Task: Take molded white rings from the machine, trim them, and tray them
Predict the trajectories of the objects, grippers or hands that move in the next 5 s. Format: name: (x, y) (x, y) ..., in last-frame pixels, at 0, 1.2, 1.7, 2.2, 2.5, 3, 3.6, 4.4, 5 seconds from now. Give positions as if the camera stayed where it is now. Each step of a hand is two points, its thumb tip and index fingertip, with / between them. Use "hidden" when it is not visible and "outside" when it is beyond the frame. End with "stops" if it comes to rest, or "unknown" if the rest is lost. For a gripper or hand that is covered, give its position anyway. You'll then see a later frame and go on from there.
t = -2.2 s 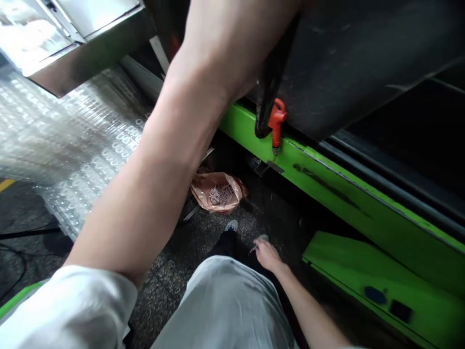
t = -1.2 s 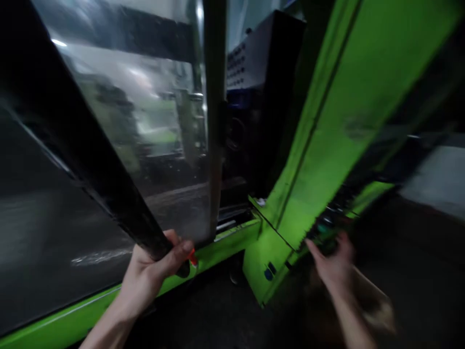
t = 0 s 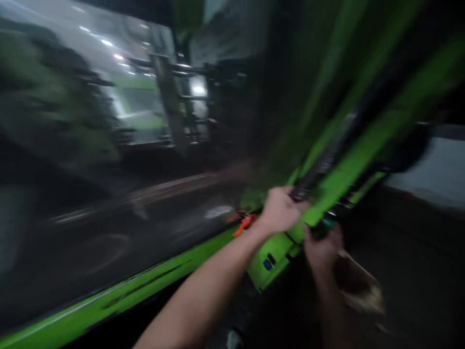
sliding machine door with window and black handle: (153, 145) outside stops

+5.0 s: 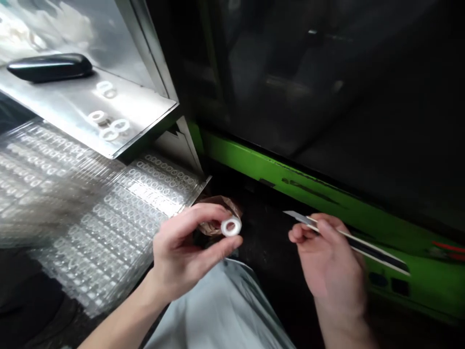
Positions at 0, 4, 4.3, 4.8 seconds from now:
cream and black utility knife: (349, 242) (198, 209) (142, 189) (155, 212)
thick white ring: (97, 117) (56, 144) (84, 202) (100, 202)
left hand: (235, 241)/(229, 220) (57, 154)/(31, 115) (74, 212)/(64, 179) (88, 209)/(95, 188)
right hand: (316, 218)/(311, 219) (166, 202)/(173, 224) (80, 200)/(95, 213) (116, 208)/(127, 225)

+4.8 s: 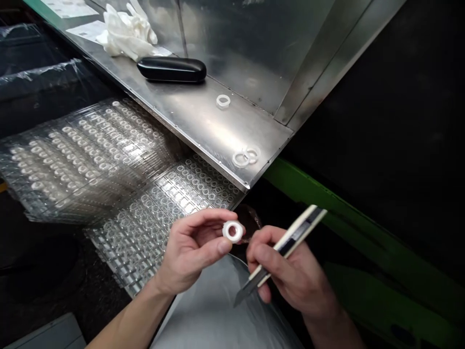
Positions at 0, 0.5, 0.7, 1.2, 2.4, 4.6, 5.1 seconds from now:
cream and black utility knife: (282, 252) (359, 246) (361, 243) (350, 249) (334, 241) hidden hidden
left hand: (233, 242)/(235, 217) (229, 234)/(239, 213) (227, 233)/(239, 213) (223, 229)/(237, 212) (234, 242)/(239, 220) (150, 115)/(146, 113) (154, 118)/(151, 120)
right hand: (255, 244)/(254, 260) (304, 244)/(303, 242) (307, 236)/(308, 234) (269, 257)/(255, 225) (256, 235)/(257, 233) unknown

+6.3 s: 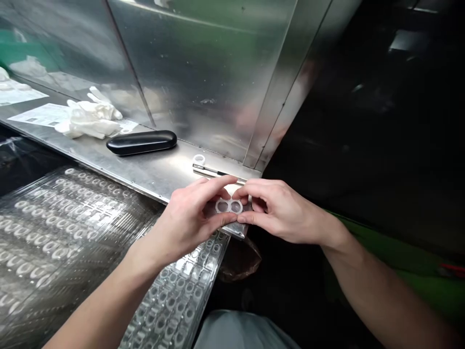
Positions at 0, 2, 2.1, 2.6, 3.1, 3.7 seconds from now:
orange-handled screwdriver: (450, 269) outside outside outside outside outside
left hand: (235, 215)/(237, 182) (326, 285)/(349, 310) (305, 290)/(326, 317) (251, 346)/outside (245, 344)/outside (313, 323)/(313, 326)
right hand: (235, 217)/(232, 209) outside outside outside outside outside

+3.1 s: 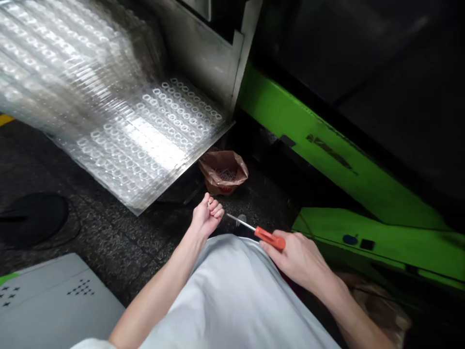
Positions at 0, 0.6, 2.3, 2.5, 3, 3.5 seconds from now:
orange-handled screwdriver: (260, 233) (370, 253) (458, 201) stops
thin white ring: hidden hidden (374, 121) (304, 65) (210, 25) (206, 46)
thin white ring: hidden hidden (333, 163) (282, 123) (247, 61) (246, 74)
left hand: (211, 193)/(210, 203) (270, 202)/(268, 202) (290, 113)/(369, 104) (230, 67)/(309, 53) (173, 29)/(224, 15) (207, 59)/(213, 35)
right hand: (264, 244)/(277, 256) (319, 256)/(323, 262) unknown

